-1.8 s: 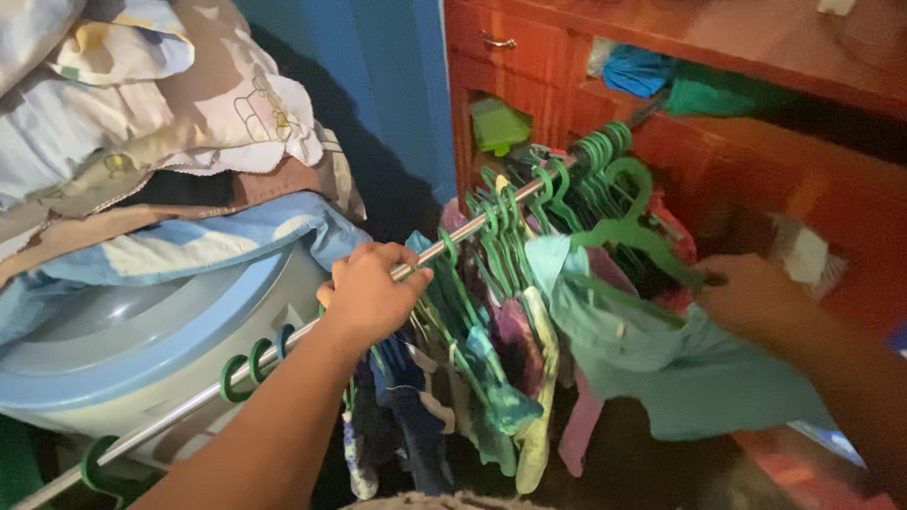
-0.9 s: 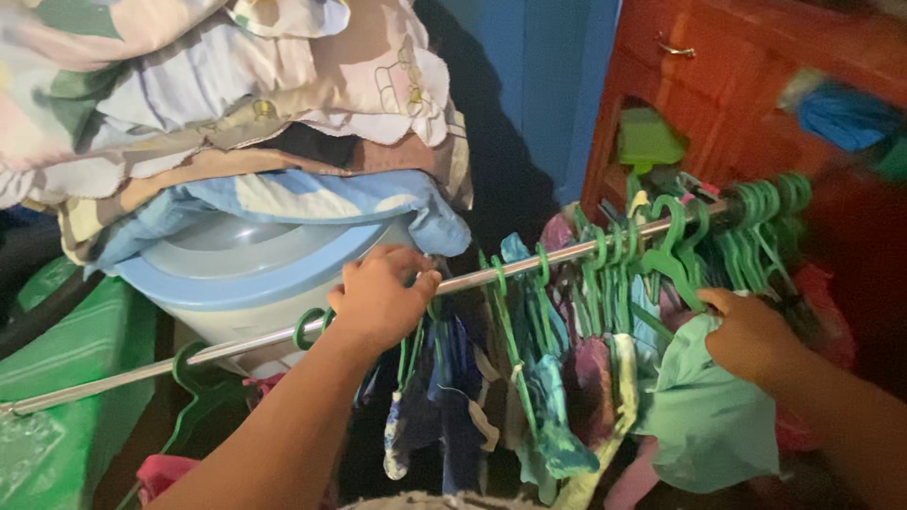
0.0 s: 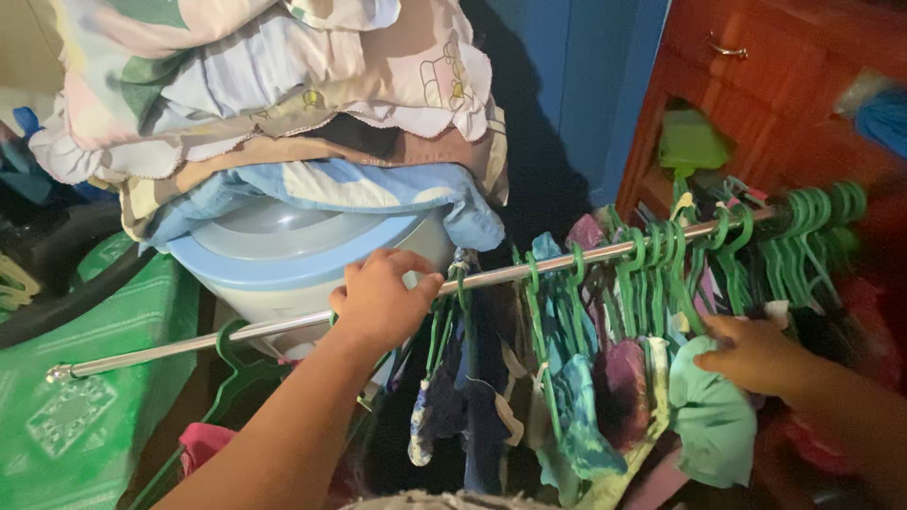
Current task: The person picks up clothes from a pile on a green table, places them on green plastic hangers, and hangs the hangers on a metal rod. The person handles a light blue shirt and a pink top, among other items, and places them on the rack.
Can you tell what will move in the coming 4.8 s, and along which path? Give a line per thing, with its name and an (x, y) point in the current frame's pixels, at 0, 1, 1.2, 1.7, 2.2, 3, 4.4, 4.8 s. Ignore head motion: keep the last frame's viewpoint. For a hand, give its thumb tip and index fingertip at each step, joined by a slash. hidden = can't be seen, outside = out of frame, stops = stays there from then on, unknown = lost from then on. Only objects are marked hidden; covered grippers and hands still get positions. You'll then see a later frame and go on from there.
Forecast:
light blue shirt: (713, 411) (755, 358) (755, 358) (755, 358) (755, 358) hidden hidden hidden
green plastic hanger: (683, 290) (698, 280) (698, 280) (698, 280) (698, 280) hidden hidden hidden
left hand: (437, 285)/(431, 277) (309, 340)/(293, 289) (275, 355)/(260, 300) (166, 438)/(167, 373) outside/(28, 490) outside outside outside
right hand: (698, 362)/(706, 320) (654, 385)/(683, 357) (638, 403)/(670, 366) (597, 417)/(628, 377) (490, 430)/(513, 390) (212, 414)/(243, 379) (14, 396)/(50, 378) outside

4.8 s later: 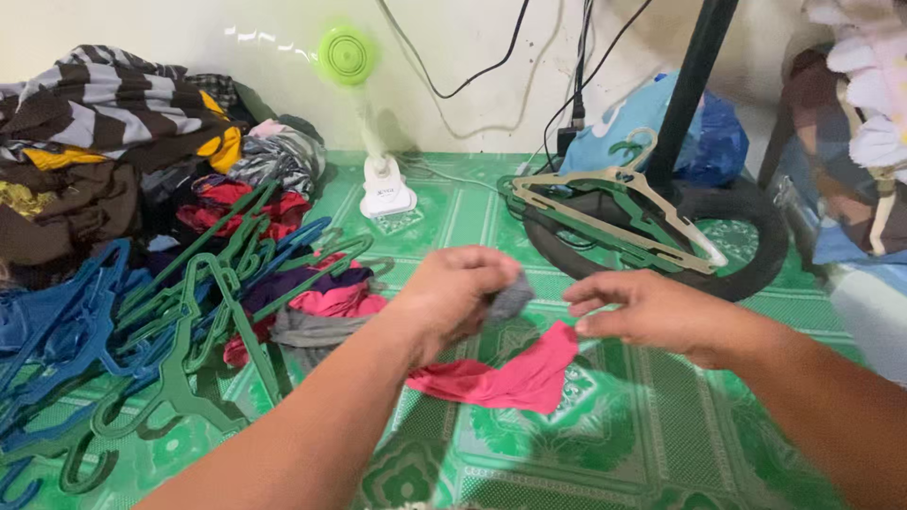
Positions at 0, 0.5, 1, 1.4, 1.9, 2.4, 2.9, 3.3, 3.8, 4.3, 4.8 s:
gray garment: (361, 329) (486, 293) (484, 280) (519, 297) (604, 281) (588, 304) (553, 292) (611, 297) (591, 312) (534, 312) (534, 312)
pink garment: (439, 371) (439, 371) (439, 371) (439, 371) (439, 371) (439, 371) (439, 371) (439, 371) (357, 317) (360, 326) (339, 328)
green plastic hanger: (184, 366) (184, 366) (184, 366) (184, 366) (184, 366) (184, 366) (184, 366) (184, 366) (184, 366) (184, 366) (226, 351)
left hand: (507, 275)/(515, 271) (501, 345)/(513, 294) (457, 273)/(462, 271) (554, 263)/(571, 257) (438, 390)/(437, 346) (402, 313)/(399, 297) (538, 252)/(576, 244) (522, 397)/(529, 369) (419, 367)/(402, 336) (375, 325)/(365, 313) (310, 340)/(293, 335)
right hand: (576, 328)/(565, 307) (573, 253)/(556, 274) (608, 256)/(603, 249) (555, 295)/(549, 271) (734, 224)/(721, 221) (748, 265)/(744, 255) (594, 311)/(604, 269) (668, 267)/(649, 289) (643, 283)/(634, 302) (600, 296)/(600, 302) (515, 302)/(518, 309)

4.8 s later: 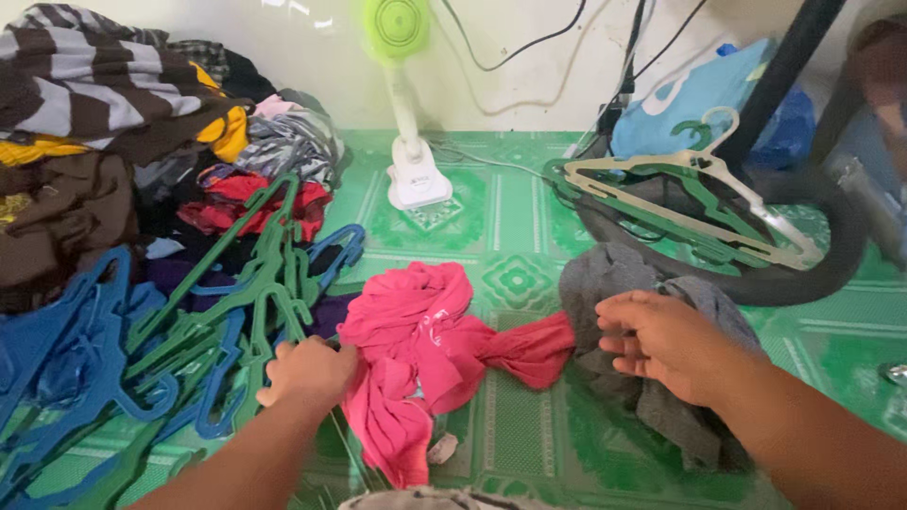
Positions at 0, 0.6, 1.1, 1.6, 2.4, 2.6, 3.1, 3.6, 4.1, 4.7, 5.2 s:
pink garment: (422, 347) (422, 347) (422, 347) (422, 347) (422, 347) (422, 347) (425, 351) (562, 404) (576, 401) (580, 389) (502, 339)
green plastic hanger: (264, 380) (180, 329) (200, 324) (292, 308) (640, 365) (678, 367) (699, 366) (698, 432) (748, 319) (822, 245) (773, 319)
left hand: (351, 352)/(326, 344) (324, 330)/(322, 312) (304, 336)/(322, 311) (448, 297)/(471, 279) (501, 265)/(513, 245) (515, 309)/(517, 278) (404, 413)/(394, 377) (568, 321)/(568, 328) (542, 279)/(537, 294) (493, 312)/(471, 303) (465, 200)/(472, 151)
right hand: (606, 308)/(604, 314) (557, 312)/(555, 319) (561, 317)/(561, 319) (580, 322)/(572, 323) (639, 348)/(622, 361) (660, 338)/(637, 348) (674, 339)/(656, 365) (569, 372)/(575, 356) (630, 282)/(611, 276) (660, 260)/(649, 243) (642, 256)/(618, 272)

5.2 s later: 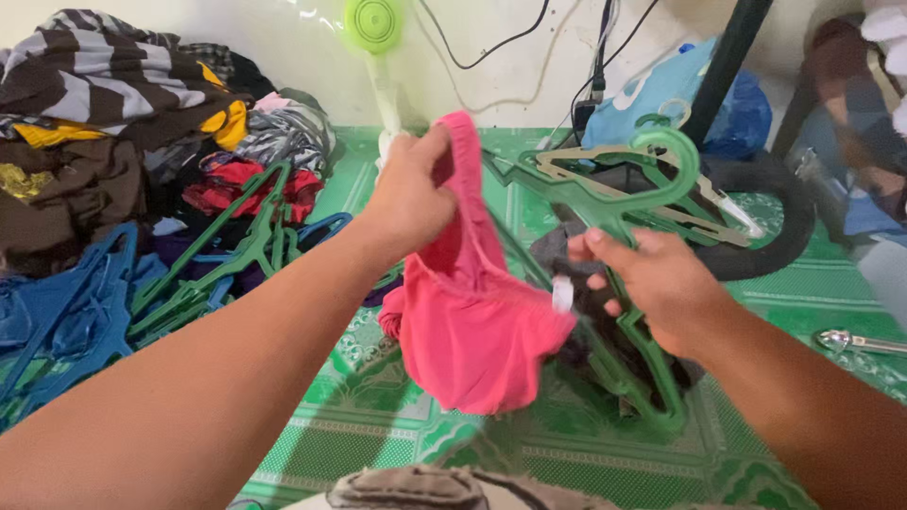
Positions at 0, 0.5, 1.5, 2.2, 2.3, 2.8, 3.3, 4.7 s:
pink garment: (468, 305) (493, 324) (476, 293) (515, 308) (522, 315) (536, 297) (539, 262) (575, 325)
green plastic hanger: (602, 227) (583, 241) (608, 252) (614, 212) (608, 204) (631, 217) (713, 243) (640, 192)
left hand: (442, 188)/(448, 145) (534, 228)/(555, 168) (469, 185)/(475, 106) (494, 246)/(489, 187) (540, 270)/(529, 215) (533, 183)/(513, 198) (421, 141)/(410, 163) (611, 196)/(620, 221)
right hand: (593, 234)/(577, 251) (535, 252)/(542, 228) (564, 268)/(592, 265) (605, 229)/(594, 216) (596, 232)/(590, 223) (635, 265)/(643, 226) (710, 257)/(694, 271) (598, 243)/(599, 212)

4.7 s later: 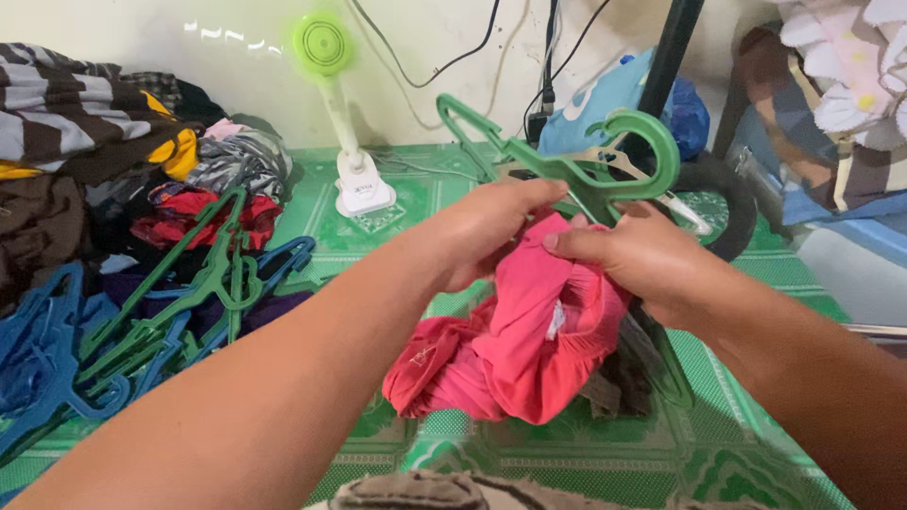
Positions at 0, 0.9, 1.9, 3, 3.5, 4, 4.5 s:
pink garment: (522, 326) (543, 294) (538, 277) (547, 316) (516, 283) (523, 292) (519, 280)
green plastic hanger: (588, 195) (696, 160) (752, 193) (611, 163) (652, 159) (684, 165) (694, 170)
left hand: (561, 200)/(572, 223) (442, 335)/(415, 327) (385, 244)/(369, 255) (501, 279)/(499, 269) (360, 215)/(354, 214) (354, 250)/(343, 270) (287, 180)/(342, 182)
right hand: (553, 246)/(554, 216) (659, 190)/(648, 191) (730, 187)/(722, 188) (595, 216)/(590, 210) (627, 202)/(622, 201) (659, 208)/(662, 206) (670, 214)/(669, 215)

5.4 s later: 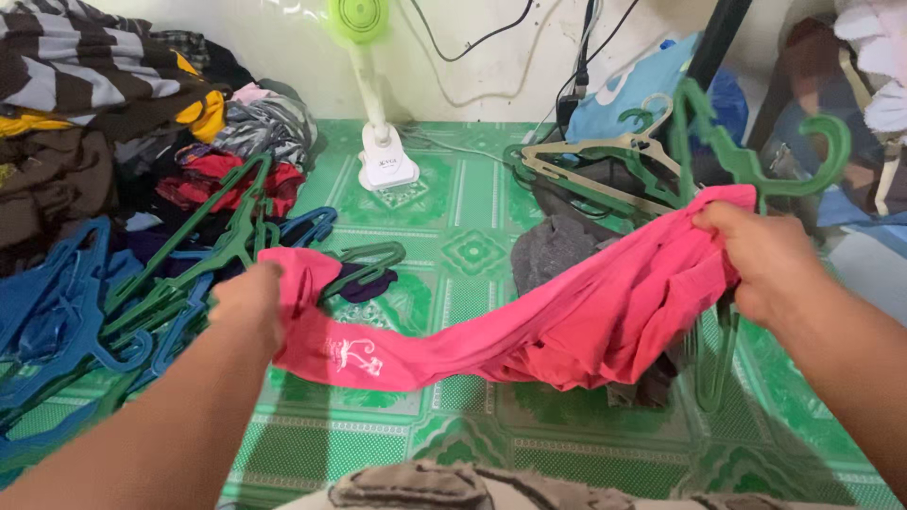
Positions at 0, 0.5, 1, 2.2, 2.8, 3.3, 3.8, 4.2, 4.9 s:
pink garment: (546, 319) (577, 322) (530, 317) (531, 327) (516, 303) (509, 302) (485, 283) (502, 292) (468, 323)
green plastic hanger: (730, 177) (656, 167) (746, 174) (776, 206) (780, 186) (784, 232) (749, 241) (678, 154) (553, 247)
left hand: (277, 268)/(259, 278) (533, 339)/(529, 271) (410, 227)/(391, 212) (538, 394)/(497, 370) (539, 369)/(511, 338) (456, 327)/(456, 328) (368, 322)/(341, 325) (446, 276)/(462, 281) (407, 358)/(392, 378)
right hand: (697, 213)/(702, 216) (650, 228)/(637, 221) (703, 191)/(707, 192) (752, 198)/(730, 211) (787, 148)/(748, 160) (837, 161)/(789, 159) (804, 184)/(782, 178) (646, 173)/(639, 158) (534, 301)/(540, 290)

